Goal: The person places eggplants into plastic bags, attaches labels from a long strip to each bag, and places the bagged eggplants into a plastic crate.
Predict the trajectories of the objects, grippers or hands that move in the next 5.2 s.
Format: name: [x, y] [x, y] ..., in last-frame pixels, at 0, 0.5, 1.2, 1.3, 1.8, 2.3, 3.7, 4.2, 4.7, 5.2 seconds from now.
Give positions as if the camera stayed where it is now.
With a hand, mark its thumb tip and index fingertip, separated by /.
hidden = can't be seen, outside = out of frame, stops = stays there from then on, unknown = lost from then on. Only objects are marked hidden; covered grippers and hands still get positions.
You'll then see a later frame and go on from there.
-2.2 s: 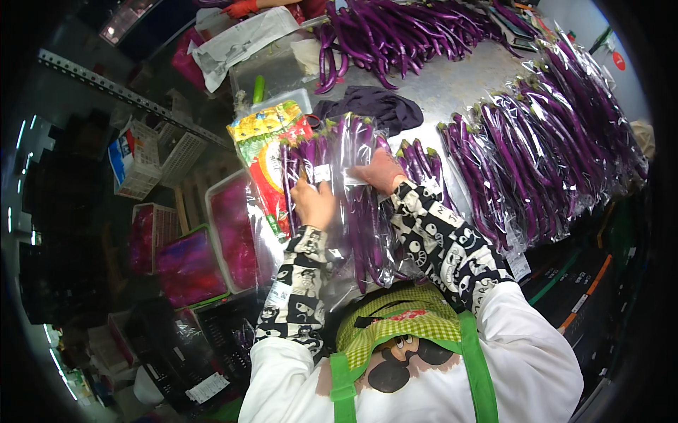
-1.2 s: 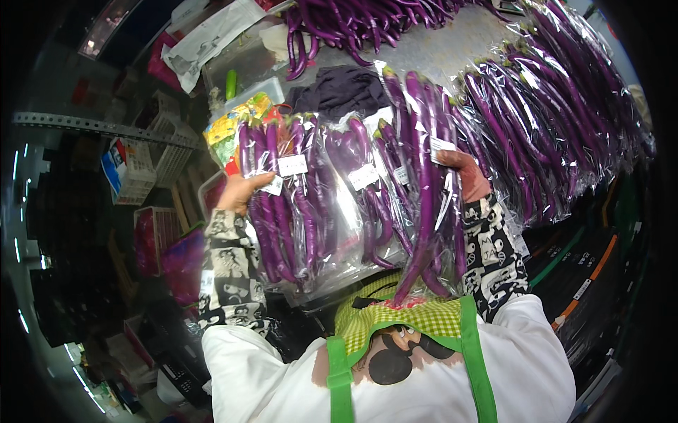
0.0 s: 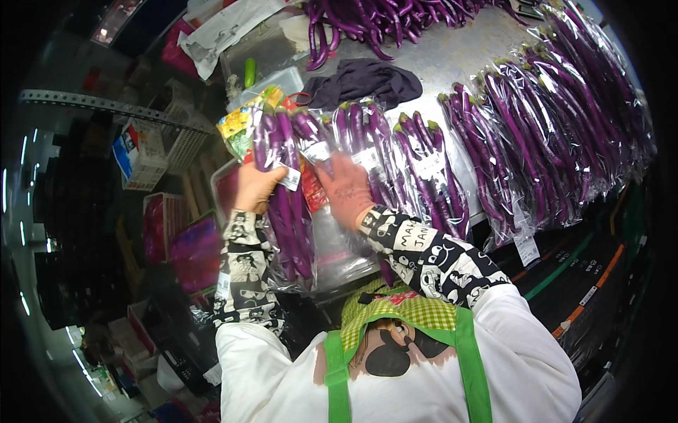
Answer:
bag of purple eggplants: [284, 196] [324, 198] [343, 193] [347, 197] [337, 179] [226, 225] [228, 286] [229, 281] [245, 276] [190, 281]
bag of purple eggplants: [373, 174] [373, 174] [373, 174] [373, 174] [385, 199] [386, 184] [263, 282] [275, 283] hidden hidden
bag of purple eggplants: [320, 159] [348, 187] [405, 172] [423, 163] [373, 182] [381, 175] [256, 278] [267, 276] hidden hidden
left hand: [283, 167]/[277, 159] [304, 145]/[308, 142] [334, 171]/[328, 166] [342, 172]/[331, 170] [319, 152]/[311, 146] [163, 216]/[169, 199] [256, 282]/[255, 282] [260, 282]/[262, 283] [254, 293]/[257, 293] [318, 199]/[323, 188]
right hand: [335, 189]/[322, 161] [359, 181]/[357, 159] [425, 174]/[421, 165] [436, 170]/[434, 159] [389, 194]/[402, 180] [375, 182]/[396, 174] [256, 252]/[254, 255] [249, 284]/[243, 283] [289, 266]/[277, 248] [443, 166]/[451, 168]

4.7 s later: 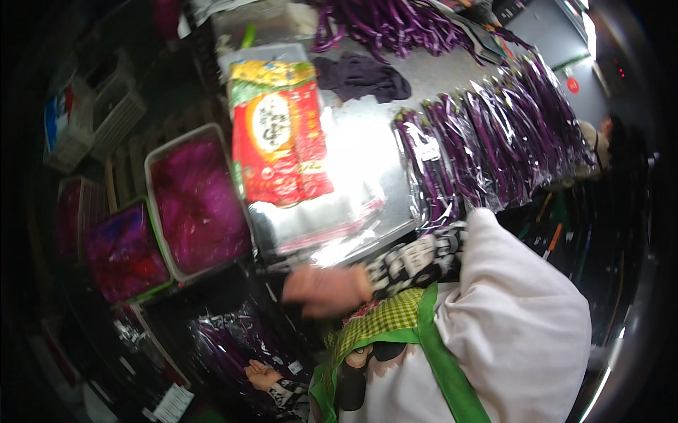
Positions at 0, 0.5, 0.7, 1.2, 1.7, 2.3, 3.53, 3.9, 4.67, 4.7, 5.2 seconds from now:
bag of purple eggplants: [235, 347] [318, 352] [318, 352] [318, 352] hidden hidden hidden hidden hidden hidden hidden
bag of purple eggplants: [426, 169] [416, 177] [390, 179] [260, 339] [244, 338] hidden hidden hidden hidden hidden hidden
long strip of white labels: [494, 210] [494, 210] [494, 210] [494, 210] [494, 210] [487, 210] [559, 239] [565, 199] [503, 180] [504, 181] [484, 174]
left hand: [246, 364]/[245, 363] [342, 222]/[334, 213] [362, 220]/[339, 202] [266, 336]/[252, 323] [257, 350]/[258, 347] [357, 251]/[353, 259] [527, 212]/[527, 209] [540, 209]/[540, 196] [461, 165]/[460, 157] [461, 165]/[461, 158] [456, 175]/[451, 177]
right hand: [313, 309]/[293, 294] [416, 174]/[417, 176] [400, 188]/[395, 179] [316, 302]/[287, 277] [348, 313]/[337, 298] [487, 218]/[497, 215] [581, 300]/[578, 292] [498, 189]/[504, 177] [469, 150]/[456, 151] [481, 147]/[465, 149] [468, 162]/[458, 158]

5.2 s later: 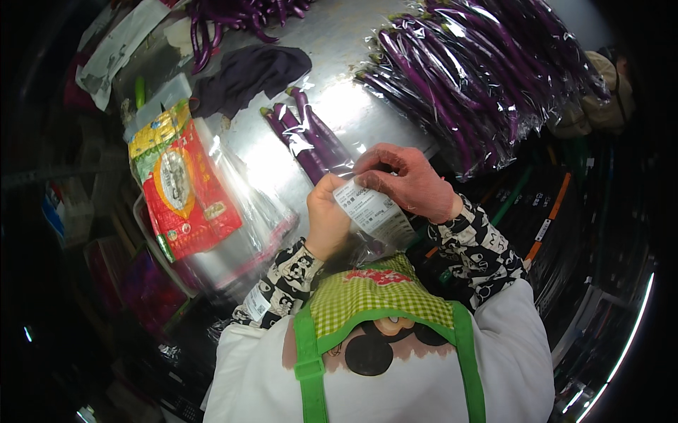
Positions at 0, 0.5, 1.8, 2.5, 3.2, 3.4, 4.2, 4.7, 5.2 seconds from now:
long strip of white labels: [373, 211] [340, 216] [372, 225] [375, 179] [371, 210] [363, 194] [361, 198] [390, 234] [404, 239]
bag of purple eggplants: [315, 148] [315, 148] [343, 142] [307, 178] [283, 170] stops
bag of purple eggplants: [408, 114] [408, 114] [408, 114] [428, 101] [343, 134] [343, 134] [343, 134] [343, 142] [315, 160]
bag of purple eggplants: hidden hidden hidden [456, 72] [405, 110] stops
left hand: [361, 187]/[354, 191] [341, 186]/[340, 181] [355, 210]/[351, 202] [320, 164]/[320, 160] [360, 186]/[361, 177] [354, 179]/[356, 168] [364, 204]/[358, 202] [391, 245]/[380, 243] [410, 242]/[402, 225]
right hand: [359, 184]/[353, 171] [348, 189]/[343, 177] [347, 123]/[365, 87] [462, 97]/[472, 83] [379, 162]/[377, 147] [373, 185]/[366, 161] [369, 162]/[368, 158] [359, 141]/[381, 113] [364, 150]/[382, 117]

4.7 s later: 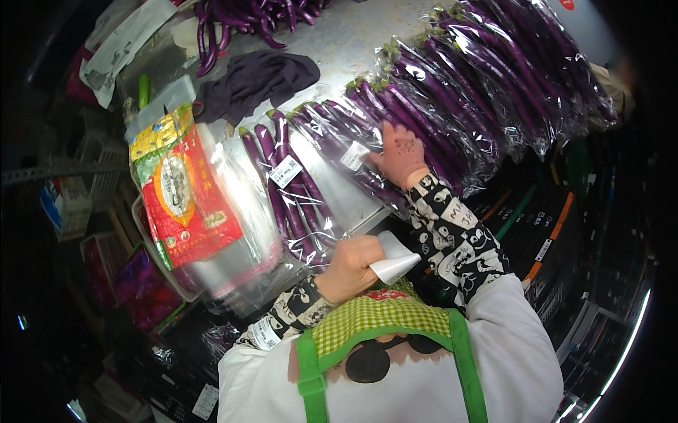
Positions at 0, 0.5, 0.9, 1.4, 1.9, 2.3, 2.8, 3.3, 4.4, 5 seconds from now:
long strip of white labels: [394, 259] [403, 264] [394, 227] [393, 216] [399, 260] [429, 275] [443, 274] [373, 208] [389, 194] [400, 245]
bag of purple eggplants: [350, 157] [320, 174] [320, 174] [320, 174] [320, 174] [320, 174] hidden hidden hidden hidden
bag of purple eggplants: [411, 125] [414, 131] [382, 137] [383, 146] [373, 160] [379, 168] [316, 177] [306, 178] [301, 214] [301, 214]
bag of purple eggplants: hidden hidden [434, 125] [434, 125] [434, 125] [434, 125] [434, 125] [427, 117] [400, 175] [400, 175]
left hand: [393, 266]/[382, 263] [412, 264]/[405, 247] [398, 220]/[392, 209] [391, 200]/[383, 198] [394, 257]/[384, 253] [432, 275]/[435, 267] [436, 248]/[447, 243] [358, 169]/[349, 169] [373, 225]/[390, 220] [374, 203]/[378, 192]
right hand: [365, 155]/[388, 128] [370, 165]/[390, 132] [394, 184]/[414, 149] [397, 198]/[390, 185] [375, 143]/[392, 125] [385, 143]/[400, 149] [327, 164]/[334, 156] [453, 123]/[465, 103] [447, 170]/[414, 175] [423, 243]/[420, 256]

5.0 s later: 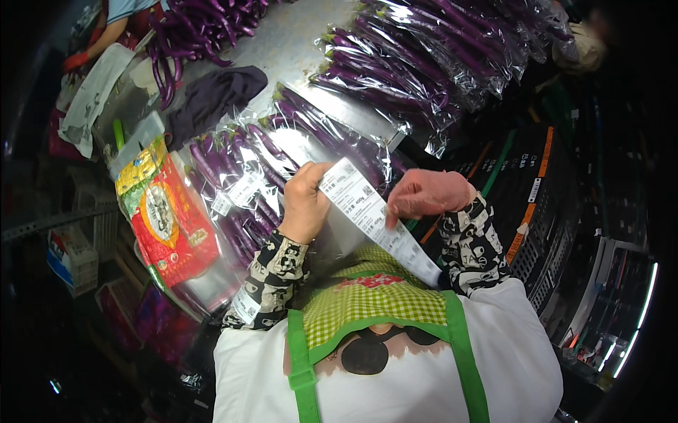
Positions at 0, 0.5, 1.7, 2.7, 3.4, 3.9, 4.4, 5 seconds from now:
long strip of white labels: [371, 215] [367, 210] [406, 256] [381, 233] [386, 224] [367, 217] [357, 204] [365, 193]
bag of purple eggplants: [334, 140] [334, 140] [330, 135] [261, 186] stops
bag of purple eggplants: hidden hidden hidden outside [434, 1] [324, 135] [315, 120] [315, 120]
left hand: [336, 181]/[337, 169] [346, 179]/[348, 171] [409, 255]/[413, 241] [377, 227]/[389, 215] [380, 222]/[392, 209] [359, 208]/[360, 195] [342, 180]/[342, 181] [352, 190]/[349, 200]
right hand: [390, 205]/[394, 221] [354, 180]/[347, 162] [324, 117]/[341, 122] outside [459, 19]/[466, 5] [356, 173]/[365, 161] [347, 173]/[342, 165] [343, 148]/[343, 147]

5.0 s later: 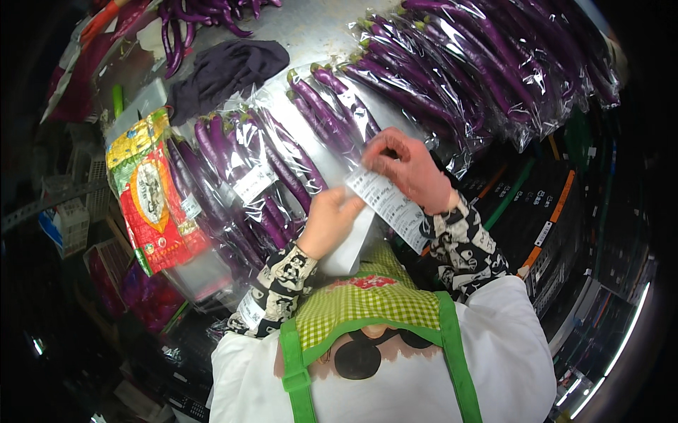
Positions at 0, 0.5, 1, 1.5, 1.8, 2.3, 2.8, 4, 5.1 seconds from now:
long strip of white labels: [379, 209] [367, 227] [424, 322] [390, 260] [401, 253] [383, 228] [366, 218] [392, 228] [383, 251]
bag of purple eggplants: [339, 122] [350, 134] [270, 132] [219, 195] stops
bag of purple eggplants: hidden hidden hidden outside [490, 6] [335, 126] [322, 137] [330, 133] [317, 152]
left hand: [365, 201]/[360, 209] [350, 222]/[341, 223] [425, 315]/[434, 307] [387, 243]/[383, 246] [393, 236]/[391, 240] [373, 204]/[370, 207] [358, 190]/[357, 193] [376, 202]/[378, 198] [382, 245]/[379, 239]
right hand: [367, 159]/[366, 156] [350, 117]/[374, 88] [252, 83]/[271, 95] [462, 31]/outside [510, 33]/[534, 24] [361, 160]/[379, 152] [365, 196]/[357, 176] [347, 85]/[344, 93] [314, 126]/[337, 118]

